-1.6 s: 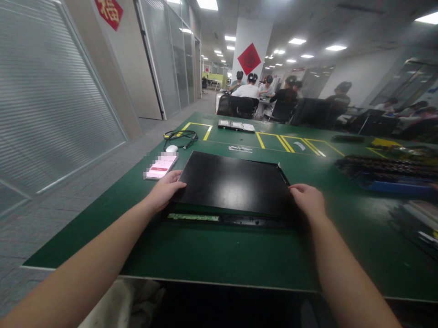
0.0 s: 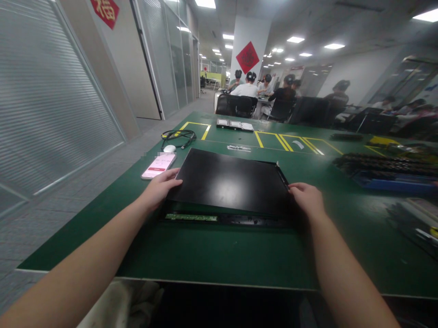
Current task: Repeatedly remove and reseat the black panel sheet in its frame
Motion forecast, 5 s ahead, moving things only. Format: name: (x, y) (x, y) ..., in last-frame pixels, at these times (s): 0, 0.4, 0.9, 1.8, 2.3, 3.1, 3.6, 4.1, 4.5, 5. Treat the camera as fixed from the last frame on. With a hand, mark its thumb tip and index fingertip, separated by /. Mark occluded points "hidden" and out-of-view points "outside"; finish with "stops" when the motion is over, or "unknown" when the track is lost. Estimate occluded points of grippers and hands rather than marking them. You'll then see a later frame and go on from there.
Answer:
left hand: (185, 181)/(186, 171) (186, 183)/(185, 177) (184, 186)/(183, 184) (189, 193)/(189, 181) (182, 208)/(191, 185) (182, 210)/(195, 192) (181, 208)/(194, 196) (186, 191)/(186, 183) (180, 185)/(183, 183) (176, 186)/(184, 182)
right hand: (292, 189)/(288, 188) (292, 189)/(288, 188) (292, 190)/(288, 188) (293, 190)/(288, 189) (286, 189)/(281, 186) (278, 193)/(273, 189) (278, 192)/(273, 190) (283, 189)/(279, 185) (287, 192)/(286, 187) (290, 196)/(284, 190)

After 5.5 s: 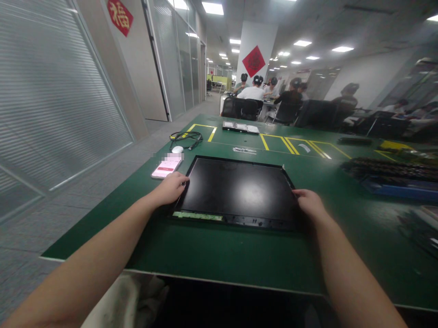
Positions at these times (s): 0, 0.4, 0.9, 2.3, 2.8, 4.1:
left hand: (183, 187)/(191, 182) (184, 186)/(191, 181) (184, 186)/(190, 180) (187, 180)/(189, 169) (187, 176)/(186, 169) (197, 181)/(191, 184)

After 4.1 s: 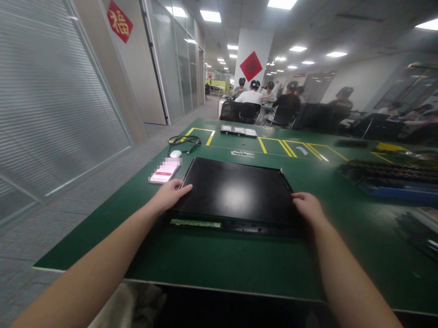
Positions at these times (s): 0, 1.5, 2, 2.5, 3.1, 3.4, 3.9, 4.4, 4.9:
black panel sheet: (235, 190) (246, 180) (289, 171) (308, 176) (332, 183) (330, 182) (329, 182) (326, 183) (325, 184)
left hand: (195, 186)/(189, 189) (190, 179)/(184, 182) (191, 188)/(190, 179) (192, 192)/(192, 182) (193, 193)/(193, 186) (193, 195)/(194, 187) stops
right hand: (294, 202)/(289, 197) (308, 183)/(299, 184) (343, 189)/(343, 180) unknown

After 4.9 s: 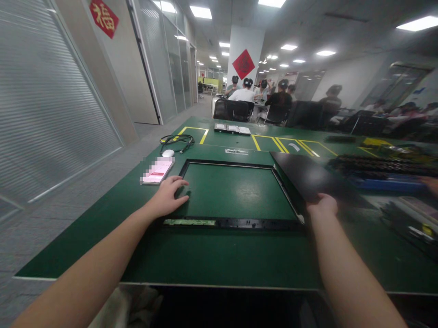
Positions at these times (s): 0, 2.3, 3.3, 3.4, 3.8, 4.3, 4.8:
black panel sheet: (316, 179) (238, 174) (220, 173) (220, 174) (221, 174) (223, 178) (226, 179)
left hand: (189, 197)/(188, 186) (166, 169)/(174, 165) (165, 173)/(174, 158) (166, 173)/(174, 159) (168, 175)/(177, 162) (172, 178)/(180, 163) (177, 180)/(184, 168)
right hand: (315, 194)/(321, 192) (301, 185)/(298, 178) (285, 189)/(287, 178) (286, 188)/(288, 178) (288, 188)/(288, 178) (287, 188)/(287, 182) (291, 188)/(291, 185)

